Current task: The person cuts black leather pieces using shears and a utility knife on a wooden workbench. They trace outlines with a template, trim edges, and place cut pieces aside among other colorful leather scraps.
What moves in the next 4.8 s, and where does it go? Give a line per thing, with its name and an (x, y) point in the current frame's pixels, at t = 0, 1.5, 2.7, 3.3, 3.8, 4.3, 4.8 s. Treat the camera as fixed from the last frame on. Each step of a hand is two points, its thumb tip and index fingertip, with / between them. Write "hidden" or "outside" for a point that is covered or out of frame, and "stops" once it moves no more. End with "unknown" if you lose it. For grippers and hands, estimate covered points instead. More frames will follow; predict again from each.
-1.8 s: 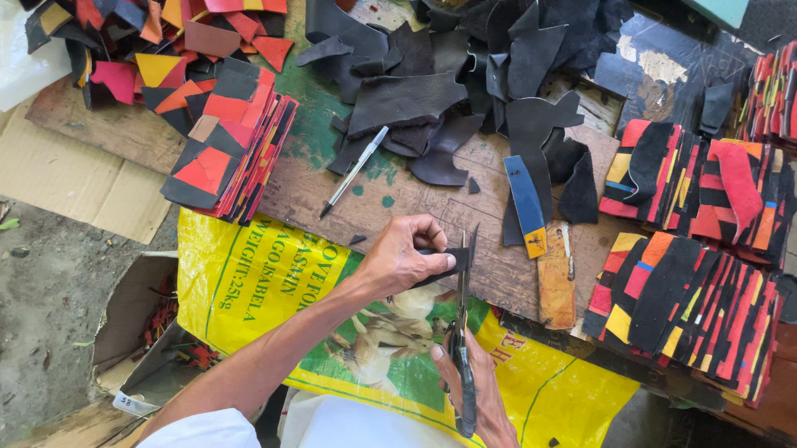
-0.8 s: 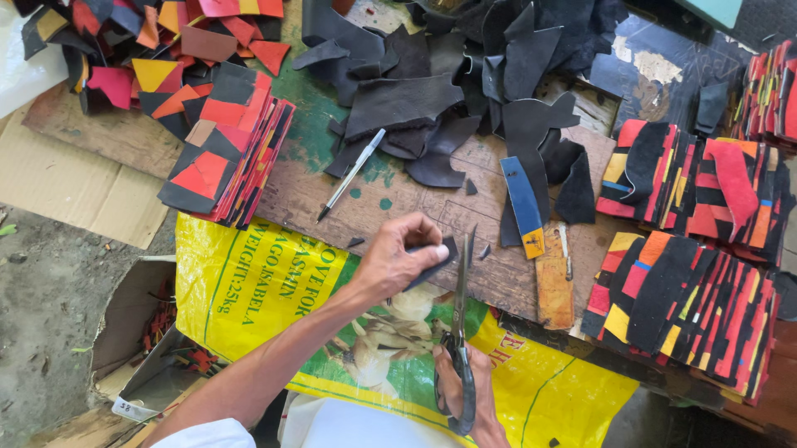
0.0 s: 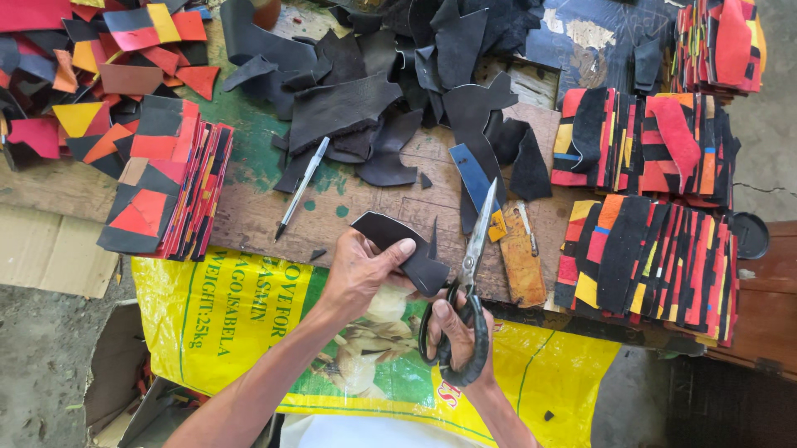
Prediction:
black-handled metal shears: (466, 289) (488, 269) (435, 328) (437, 328) (439, 330) (441, 331) (451, 331)
left hand: (410, 244)/(412, 248) (420, 262)/(417, 234) (414, 246)/(401, 209) (414, 247)/(403, 211) (415, 249)/(404, 213) (416, 250)/(405, 213) (408, 243)/(400, 211)
right hand: (441, 304)/(431, 300) (450, 277)/(453, 284) (405, 348)/(418, 354) (410, 352)/(422, 358) (423, 360)/(427, 364) (424, 357)/(427, 366) (426, 346)/(429, 364)

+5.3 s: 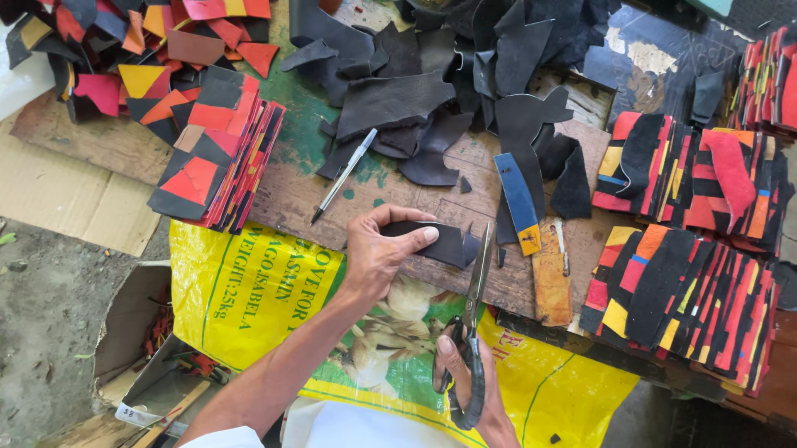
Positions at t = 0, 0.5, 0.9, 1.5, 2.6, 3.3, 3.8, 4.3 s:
black-handled metal shears: (470, 324) (464, 324) (470, 318) (467, 327) (580, 235) (575, 232) stops
small black leather strip: (431, 240) (457, 248) (465, 261) (463, 276) (394, 223) (423, 225) (400, 203) (400, 203)
left hand: (436, 233)/(427, 217) (450, 252)/(445, 230) (460, 264)/(467, 237) (457, 280)/(467, 247) (473, 215)/(497, 192) (409, 237)/(418, 209) (368, 190)/(364, 170) (380, 202)/(379, 172)
right hand: (443, 338)/(439, 348) (430, 347)/(435, 336) (440, 335)/(440, 332) (441, 342)/(440, 353) (539, 260)/(600, 253) (553, 266)/(572, 246) (481, 299)/(475, 271) (466, 298)/(452, 281)

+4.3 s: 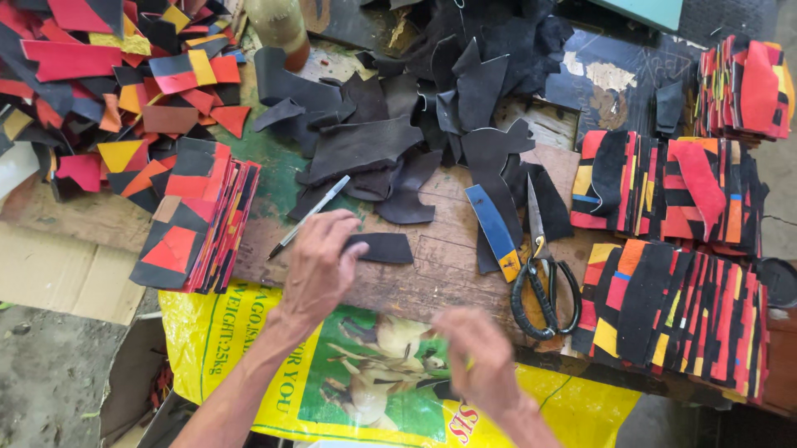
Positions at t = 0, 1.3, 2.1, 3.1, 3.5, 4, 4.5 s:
large curved black leather scrap: (408, 190) (422, 194) (448, 189) (475, 207) (481, 183) (466, 172) (471, 135)
wide black leather scrap: (362, 147) (369, 146) (351, 122) (307, 140) stops
left hand: (360, 247)/(356, 219) (396, 209)/(387, 176) (387, 173)/(380, 115) (440, 158)/(435, 125) (474, 150)/(494, 111) (469, 130)/(463, 87) (474, 134)/(454, 64)
right hand: (452, 334)/(435, 319) (428, 210)/(440, 204) (475, 213)/(487, 185) (526, 242)/(537, 210) (556, 170)/(559, 133) (508, 148)/(514, 143) (515, 125)/(539, 88)

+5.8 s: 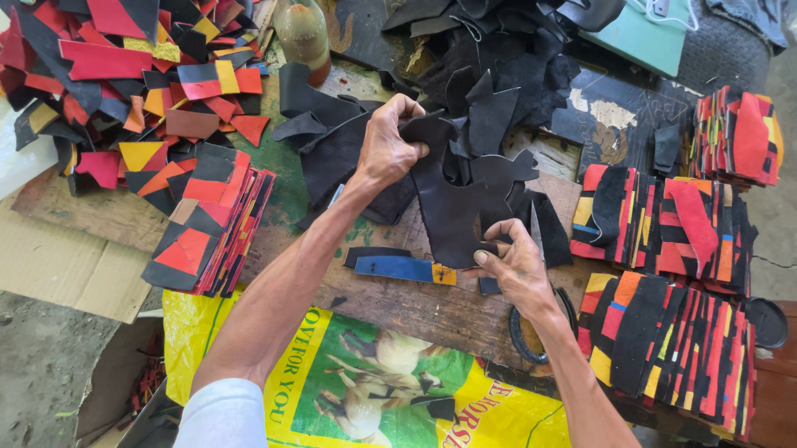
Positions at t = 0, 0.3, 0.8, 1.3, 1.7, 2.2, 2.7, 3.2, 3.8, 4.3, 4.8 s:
small black leather strip: (376, 253) (376, 253) (376, 253) (388, 260) (347, 235) (409, 268) (423, 273) (433, 276) (410, 273) (395, 274) (396, 274)
blue and yellow template strip: (406, 269) (406, 269) (406, 269) (406, 274) (372, 245) (421, 285) (435, 290) (436, 291) (420, 288) (410, 288) (408, 284)
large curved black leather scrap: (448, 202) (449, 200) (446, 198) (446, 201) (442, 224) (442, 217) stops
left hand: (426, 148)/(420, 120) (429, 149)/(424, 123) (389, 211)/(386, 192) (384, 273)/(379, 256) (343, 253)/(336, 230) (399, 280)/(401, 257) (410, 285)/(407, 264) (407, 284)/(407, 267) (379, 261)/(384, 253) (363, 284)/(382, 238) (363, 284)/(382, 237)
right hand: (477, 252)/(486, 233) (480, 253)/(485, 233) (486, 253)/(483, 235) (484, 254)/(481, 239) (464, 293)/(466, 278) (469, 315)/(482, 286) (484, 314)/(483, 292) (501, 300)/(490, 282) (435, 303)/(433, 286) (433, 303)/(429, 287) (428, 302)/(424, 286)

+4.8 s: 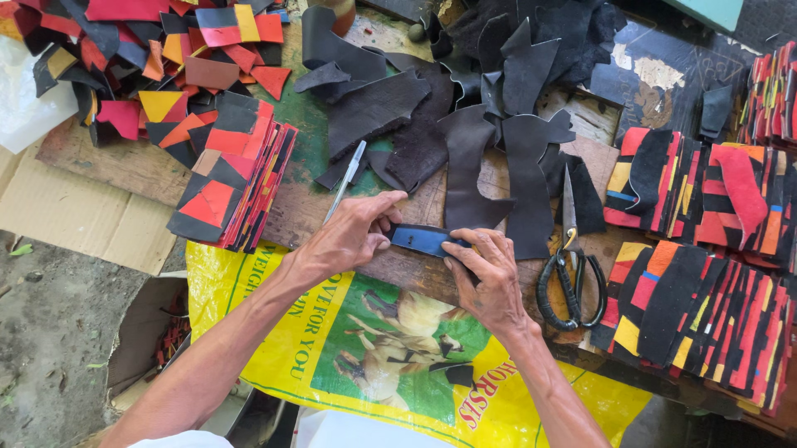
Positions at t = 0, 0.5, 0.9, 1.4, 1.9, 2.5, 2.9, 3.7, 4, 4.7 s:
small black leather strip: (421, 230) (421, 231) (422, 231) (432, 232) (455, 239) (457, 237) (457, 238) (456, 239) (457, 239) (432, 234)
blue and yellow template strip: (432, 243) (431, 241) (432, 241) (438, 245) (455, 248) (459, 248) (456, 250) (456, 250) (456, 249) (441, 244)
left hand: (383, 243)/(405, 194) (382, 243)/(404, 193) (383, 242)/(405, 195) (411, 241)/(410, 210) (432, 239)/(426, 219) (433, 237)/(431, 221) (430, 239)/(430, 224) (429, 240)/(429, 226) (429, 239)/(426, 228) (375, 232)/(404, 221)
right hand: (450, 263)/(447, 246) (451, 260)/(448, 243) (450, 260)/(447, 244) (458, 279)/(443, 247) (455, 299)/(446, 252) (509, 277)/(502, 260) (501, 279)/(500, 264) (498, 273)/(500, 258) (490, 273)/(490, 258) (478, 269)/(468, 253)

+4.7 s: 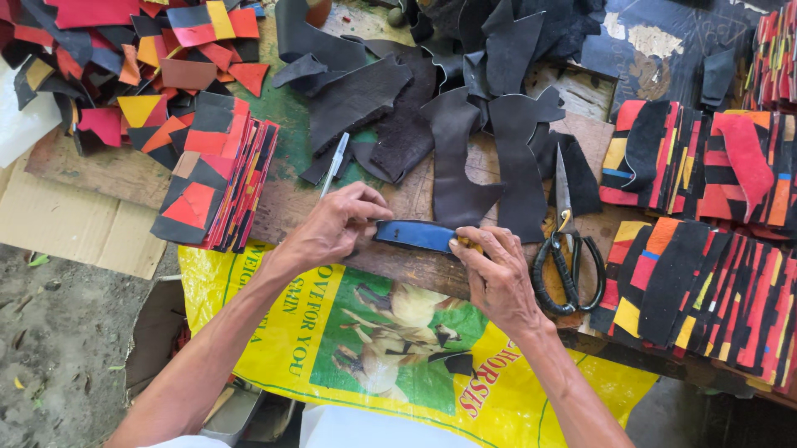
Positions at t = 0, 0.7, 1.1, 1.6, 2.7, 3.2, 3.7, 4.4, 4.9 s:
small black leather strip: (417, 227) (420, 227) (420, 226) (434, 230) (418, 225) (416, 225) (418, 226) (423, 225) (434, 230)
left hand: (362, 228)/(389, 215) (379, 247)/(391, 222) (379, 245)/(391, 221) (398, 238)/(392, 221) (386, 230)/(396, 217) (386, 230)/(394, 217) (386, 230)/(395, 217) (394, 235)/(389, 218) (399, 234)/(392, 219)
right hand: (467, 259)/(455, 244) (467, 259)/(454, 244) (476, 275)/(447, 243) (458, 301)/(448, 247) (450, 256)/(446, 243) (449, 256)/(445, 246) (465, 254)/(446, 246) (486, 253)/(447, 243) (472, 292)/(451, 250)

